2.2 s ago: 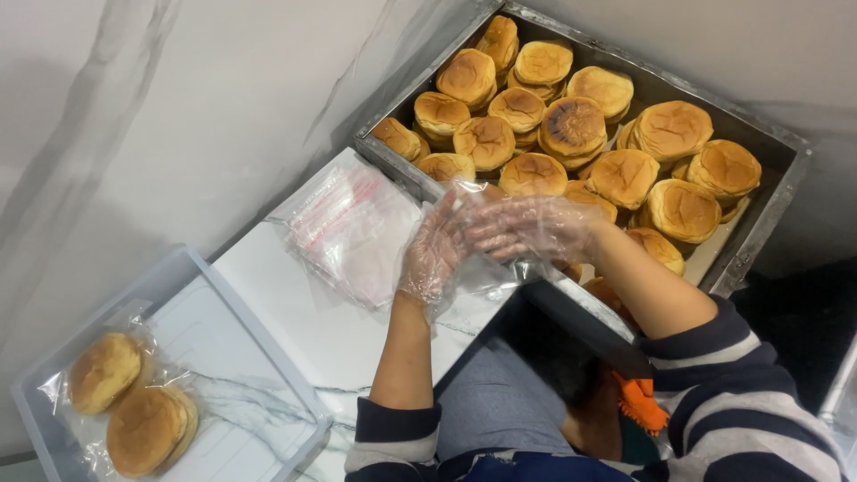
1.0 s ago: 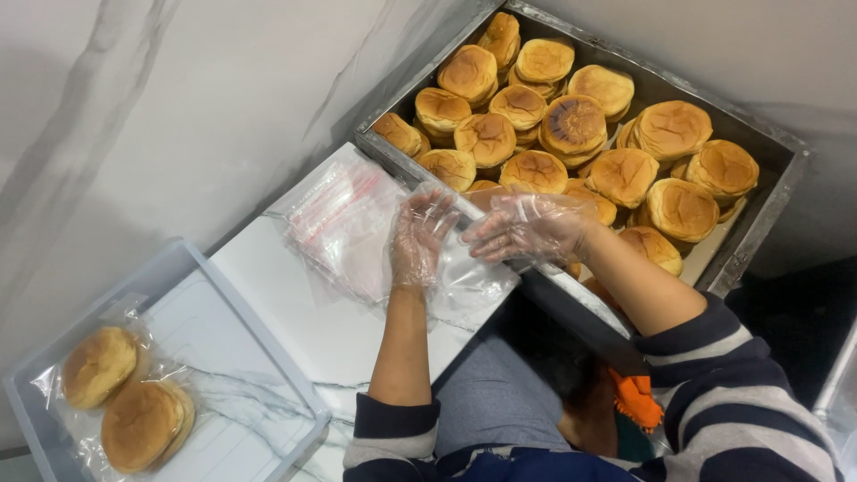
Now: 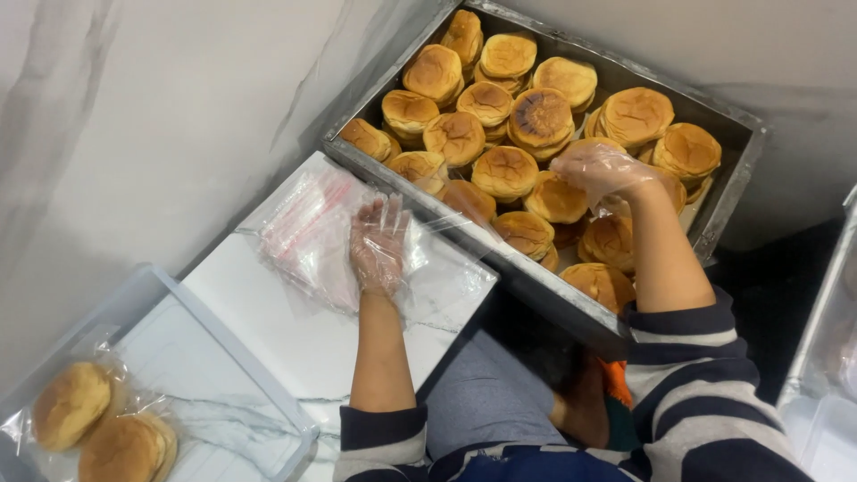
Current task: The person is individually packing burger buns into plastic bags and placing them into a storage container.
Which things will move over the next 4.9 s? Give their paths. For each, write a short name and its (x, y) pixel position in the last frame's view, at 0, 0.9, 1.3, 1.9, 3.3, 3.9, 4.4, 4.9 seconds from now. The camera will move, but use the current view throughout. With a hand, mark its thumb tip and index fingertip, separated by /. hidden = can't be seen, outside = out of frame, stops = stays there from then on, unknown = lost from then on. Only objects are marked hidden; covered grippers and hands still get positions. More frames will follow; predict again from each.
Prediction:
clear plastic bag: (426, 248) (428, 246) (434, 245) (441, 242) (465, 246) (461, 250) (460, 251) (443, 247)
golden burger bun: (524, 233) (524, 233) (524, 233) (520, 230) (520, 223) (498, 211) (478, 221) (457, 216)
left hand: (353, 216)/(368, 206) (359, 216)/(374, 208) (362, 217)/(376, 209) (376, 217)/(390, 210) (399, 212)/(419, 201) (419, 207)/(442, 199) (424, 204)/(443, 190) (405, 192)/(429, 189)
right hand: (550, 160)/(554, 173) (535, 231)/(554, 234) (533, 221)/(548, 228) (508, 232)/(515, 224) (527, 192)/(525, 184) (514, 202)/(515, 192) (491, 216)/(490, 198) (477, 208)/(472, 199)

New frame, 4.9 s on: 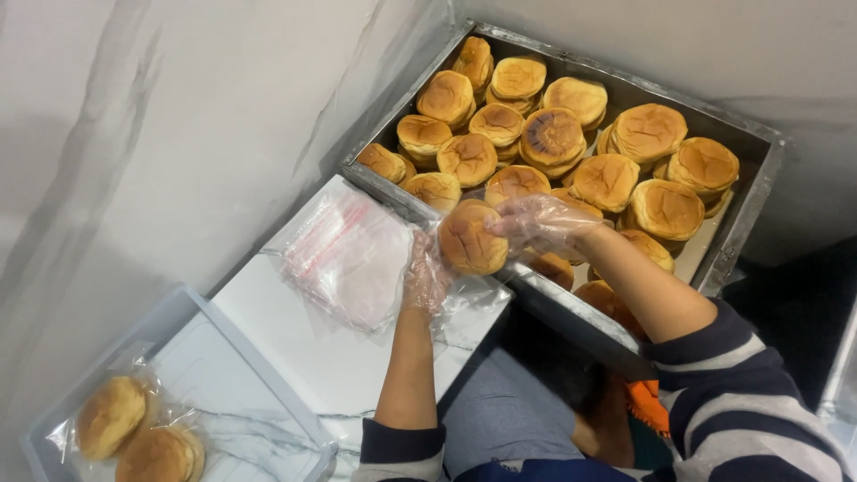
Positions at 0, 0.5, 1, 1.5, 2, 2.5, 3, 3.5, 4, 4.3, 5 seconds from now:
clear plastic bag: (459, 268) (457, 272) (454, 257) (445, 232) (463, 236) (474, 198) (479, 210) (475, 214) stops
golden burger bun: (473, 237) (465, 240) (449, 247) (440, 231) (467, 251) (476, 215) (480, 222) stops
left hand: (421, 215)/(445, 211) (402, 224)/(443, 220) (419, 222)/(434, 221) (395, 222)/(407, 213) (431, 231)/(429, 226) (431, 199)/(427, 206) (437, 210)/(433, 224) (429, 215)/(426, 228) (436, 225)/(434, 190) (428, 216)/(427, 211) (430, 218)/(429, 227)
right hand: (492, 230)/(486, 221) (482, 235)/(474, 219) (504, 196)/(490, 201) (496, 202)/(500, 204) (499, 198)/(509, 200) (531, 171)/(540, 162) (528, 171)/(546, 162) (520, 193)/(507, 183) (521, 193)/(515, 191) (521, 192)/(517, 192) (510, 177)/(503, 182)

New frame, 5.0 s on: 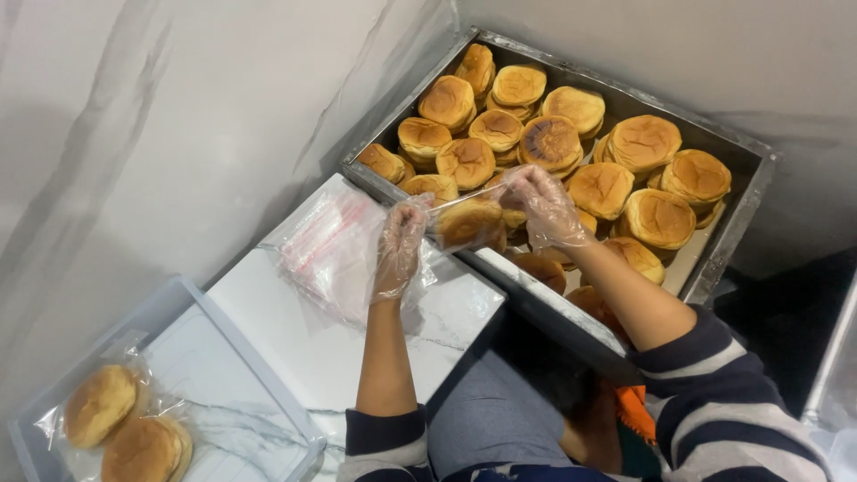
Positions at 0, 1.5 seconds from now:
golden burger bun: (469, 224) (480, 238)
left hand: (424, 216)/(424, 226) (419, 206)/(443, 198)

